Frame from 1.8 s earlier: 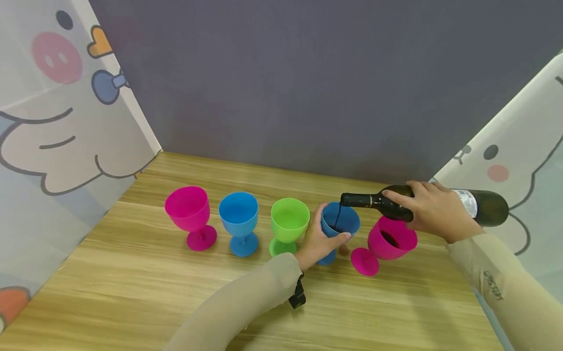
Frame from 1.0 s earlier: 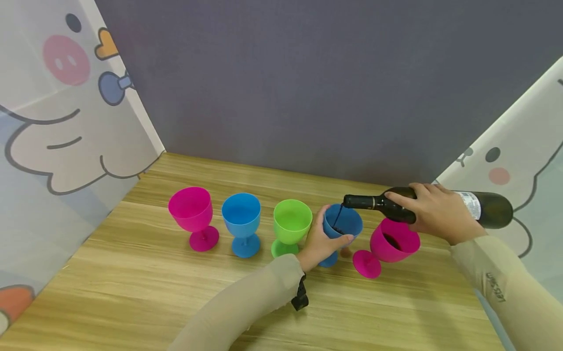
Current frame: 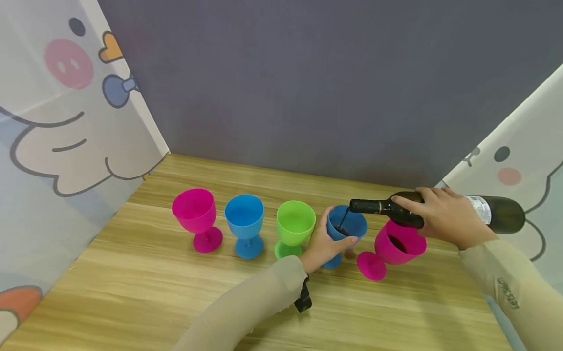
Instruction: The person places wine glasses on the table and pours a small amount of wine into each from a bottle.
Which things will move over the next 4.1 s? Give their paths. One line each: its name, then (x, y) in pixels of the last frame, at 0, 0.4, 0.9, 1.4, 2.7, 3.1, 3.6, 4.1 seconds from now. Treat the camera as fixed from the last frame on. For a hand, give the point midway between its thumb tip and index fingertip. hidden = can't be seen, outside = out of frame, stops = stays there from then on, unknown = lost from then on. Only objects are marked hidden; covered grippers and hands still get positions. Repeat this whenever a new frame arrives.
dark green wine bottle: (446, 212) (449, 212) (448, 212) (447, 211) (445, 214) (442, 214) (434, 210) (423, 206)
left hand: (347, 223) (348, 222) (347, 223) (348, 222) (344, 229) (341, 239) (326, 260) (285, 257)
right hand: (410, 219) (413, 221) (412, 221) (413, 219) (412, 215) (409, 214) (402, 211) (392, 208)

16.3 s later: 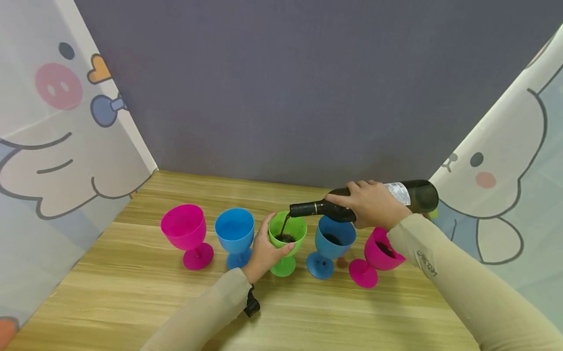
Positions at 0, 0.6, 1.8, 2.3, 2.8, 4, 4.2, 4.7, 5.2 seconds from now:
dark green wine bottle: (370, 203) (372, 201) (374, 201) (372, 200) (370, 199) (364, 202) (362, 203) (351, 201) (342, 199)
left hand: (284, 230) (285, 229) (286, 230) (285, 230) (286, 230) (278, 247) (275, 253) (261, 268) (235, 276)
right hand: (342, 212) (344, 210) (343, 212) (341, 212) (339, 211) (336, 205) (333, 205) (324, 203) (316, 205)

